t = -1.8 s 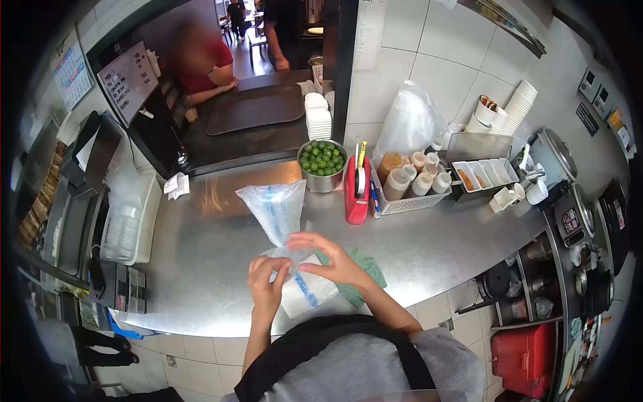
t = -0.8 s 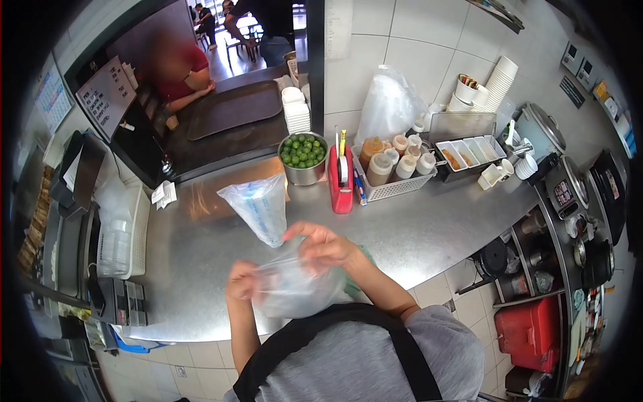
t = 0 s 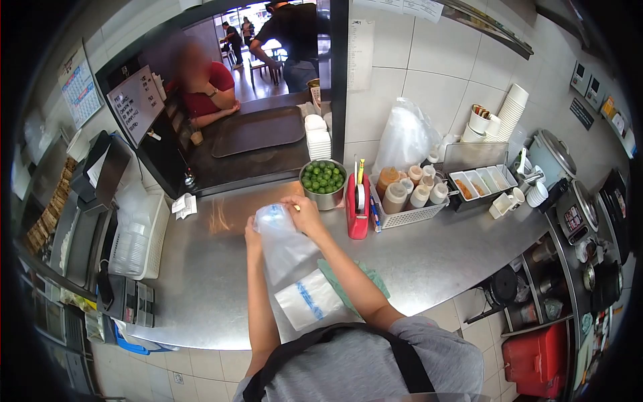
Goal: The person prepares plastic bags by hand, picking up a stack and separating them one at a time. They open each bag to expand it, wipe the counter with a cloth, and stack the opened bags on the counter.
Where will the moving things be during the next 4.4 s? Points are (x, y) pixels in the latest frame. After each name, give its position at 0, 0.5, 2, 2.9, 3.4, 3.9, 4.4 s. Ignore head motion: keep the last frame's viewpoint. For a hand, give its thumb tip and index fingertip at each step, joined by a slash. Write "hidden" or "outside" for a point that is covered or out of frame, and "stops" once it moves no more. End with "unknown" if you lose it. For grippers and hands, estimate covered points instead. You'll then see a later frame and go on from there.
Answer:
green cloth: (364, 282) (364, 282) (321, 286) (332, 291) stops
clear plastic bag with blue stripe: (284, 241) (279, 227) (278, 221) hidden hidden hidden hidden
clear plastic bag with blue stripe: hidden hidden hidden (276, 250) (278, 253) (281, 264) (297, 255)
left hand: (262, 222)/(262, 218) (272, 241)/(275, 240) (330, 273)/(328, 268) (268, 257)/(268, 245) (263, 239)/(264, 234) (264, 233)/(269, 244) (256, 218)/(263, 226)
right hand: (286, 206)/(284, 201) (295, 229)/(295, 233) (338, 266)/(338, 266) (296, 239)/(297, 239) (286, 230)/(286, 223) (281, 246)/(278, 245) (313, 208)/(306, 212)

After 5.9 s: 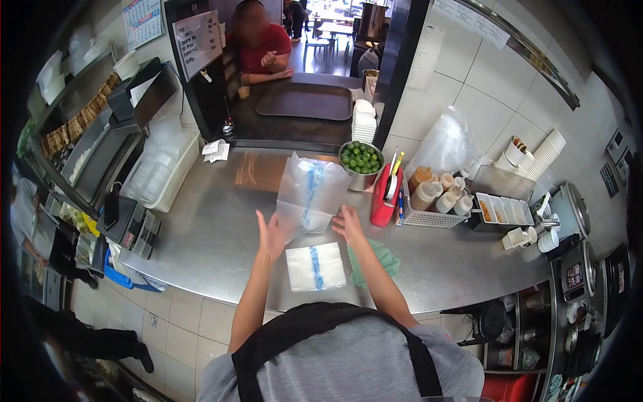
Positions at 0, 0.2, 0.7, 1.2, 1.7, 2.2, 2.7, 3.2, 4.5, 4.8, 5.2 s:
clear plastic bag with blue stripe: (304, 209) (311, 211) (327, 232) (336, 231) (331, 242) (336, 233) (334, 246) (344, 226) (315, 182) (311, 177) (316, 184)
left hand: (267, 213)/(287, 210) (291, 256)/(291, 251) (292, 236)/(291, 228) (297, 234)/(297, 232) (316, 247)/(306, 248) (311, 244)/(312, 246) (311, 249)/(303, 259) (331, 260)/(319, 264) (299, 197)/(299, 199) (290, 201)/(291, 200) (299, 205)/(297, 199)
right hand: (342, 207)/(342, 207) (341, 206)/(359, 189) (305, 230)/(308, 231) (321, 226)/(326, 226) (318, 252)/(310, 237) (322, 248)/(331, 248) (341, 249)/(342, 265) (393, 232)/(378, 252) (326, 195)/(327, 190) (330, 192)/(326, 191) (324, 202)/(326, 197)

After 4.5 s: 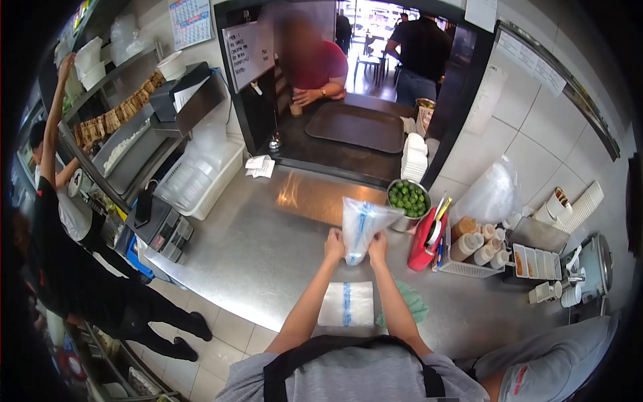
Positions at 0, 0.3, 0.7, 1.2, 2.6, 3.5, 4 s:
nested bundle of opened plastic bags: (362, 229) (359, 223) (363, 230) (360, 216) stops
clear plastic bag with blue stripe: hidden hidden hidden hidden (367, 263) (446, 310) (368, 310)
left hand: (341, 231)/(341, 233) (332, 235)/(333, 234) (340, 240)/(340, 234) (334, 247)/(330, 232) (352, 250)/(353, 257) (312, 248)/(311, 244) (360, 270)/(352, 268)
right hand: (369, 233)/(371, 227) (373, 231)/(369, 229) (366, 240)/(368, 234) (382, 284)/(388, 265) (377, 265)/(388, 233) (412, 272)/(414, 269) (367, 275)/(365, 271)

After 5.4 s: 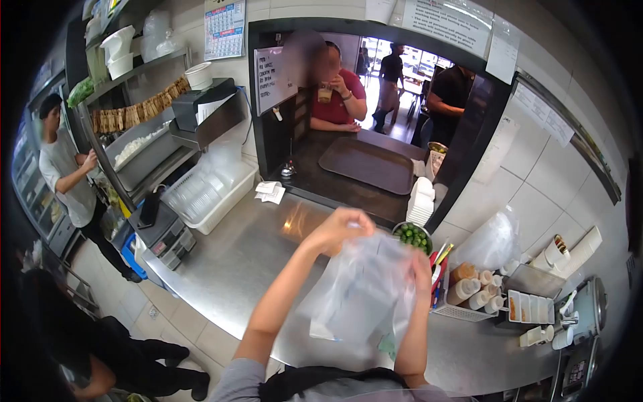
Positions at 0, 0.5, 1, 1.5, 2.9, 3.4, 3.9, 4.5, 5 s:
clear plastic bag with blue stripe: (362, 289) (359, 258) (365, 250) (365, 250) (365, 250) hidden hidden hidden hidden
clear plastic bag with blue stripe: hidden hidden (366, 306) (380, 311) (404, 312) (393, 293) (376, 252) (362, 262) (361, 264)
left hand: (370, 230)/(368, 230) (339, 262)/(342, 262) (356, 287)/(343, 266) (349, 311)/(343, 304) (341, 312)/(345, 327) (366, 242)/(369, 241) (349, 239)/(351, 233) (343, 266)/(346, 266) (334, 271)/(330, 265)
right hand: (413, 256)/(406, 261) (365, 268)/(367, 263) (380, 280)/(370, 279) (381, 302)/(375, 295) (374, 328)/(369, 339) (406, 241)/(405, 242) (379, 240)/(376, 239) (362, 264)/(359, 266) (372, 279)/(368, 276)

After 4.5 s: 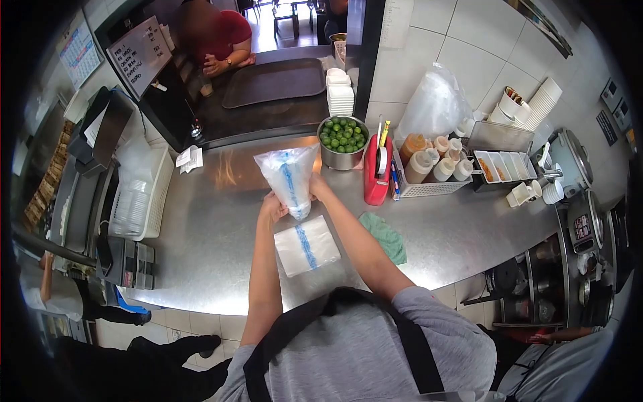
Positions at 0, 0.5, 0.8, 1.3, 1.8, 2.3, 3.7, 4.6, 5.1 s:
green cloth: (386, 238) (386, 238) (386, 238) (363, 255) (377, 246) (370, 261) stops
flat stack of folded plastic bags: (306, 246) (306, 246) (306, 246) (306, 246) (305, 246) (306, 262) stops
clear plastic bag with blue stripe: hidden hidden hidden hidden hidden (285, 243) (314, 289) (266, 176) (280, 178)
clear plastic bag with blue stripe: hidden hidden hidden hidden hidden hidden hidden (342, 228) (326, 218)
left hand: (283, 191)/(287, 190) (275, 202)/(270, 196) (272, 202)/(273, 197) (338, 247)/(342, 234) (295, 261)/(292, 256) (290, 220)/(290, 218) (298, 225)/(282, 229) (266, 158)/(267, 154) (270, 194)/(262, 194)
right hand: (303, 180)/(301, 183) (316, 190)/(314, 189) (312, 186)/(307, 187) (366, 248)/(366, 242) (381, 231)/(382, 214) (312, 214)/(312, 181) (310, 240)/(299, 220) (305, 150)/(301, 151) (318, 177)/(321, 179)

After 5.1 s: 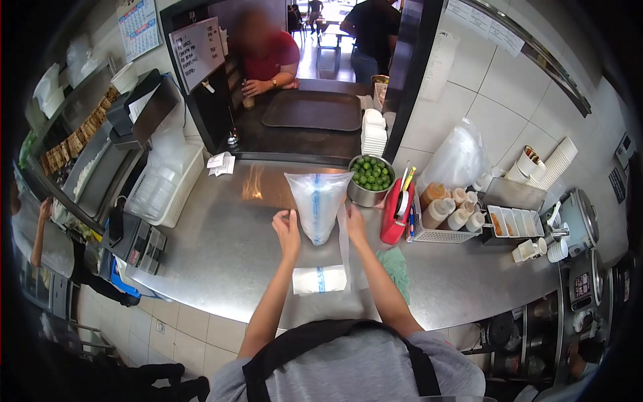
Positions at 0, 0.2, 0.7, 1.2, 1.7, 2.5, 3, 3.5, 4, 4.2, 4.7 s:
green cloth: (396, 271) (396, 271) (396, 271) (396, 271) (396, 271) (396, 271) (396, 271) (396, 271) (374, 281) stops
clear plastic bag with blue stripe: (345, 246) (339, 259) (322, 253) (339, 263) (312, 232) (317, 204) (314, 200) stops
left hand: (296, 214)/(288, 212) (328, 236)/(309, 216) (312, 228)/(310, 232) (310, 236)/(310, 247) (302, 178)/(301, 176) (302, 211)/(305, 212) (292, 215)/(296, 212) (296, 240)/(294, 234) (334, 282)/(332, 273) (318, 288)/(318, 276) (318, 289)/(319, 277)
right hand: (343, 207)/(345, 210) (340, 210)/(347, 215) (330, 232)/(330, 230) (362, 233)/(348, 236) (346, 172)/(347, 174) (327, 207)/(327, 210) (332, 210)/(330, 210) (383, 266)/(389, 254) (386, 259)/(388, 263) (383, 265)/(392, 254) (368, 269)/(373, 254)

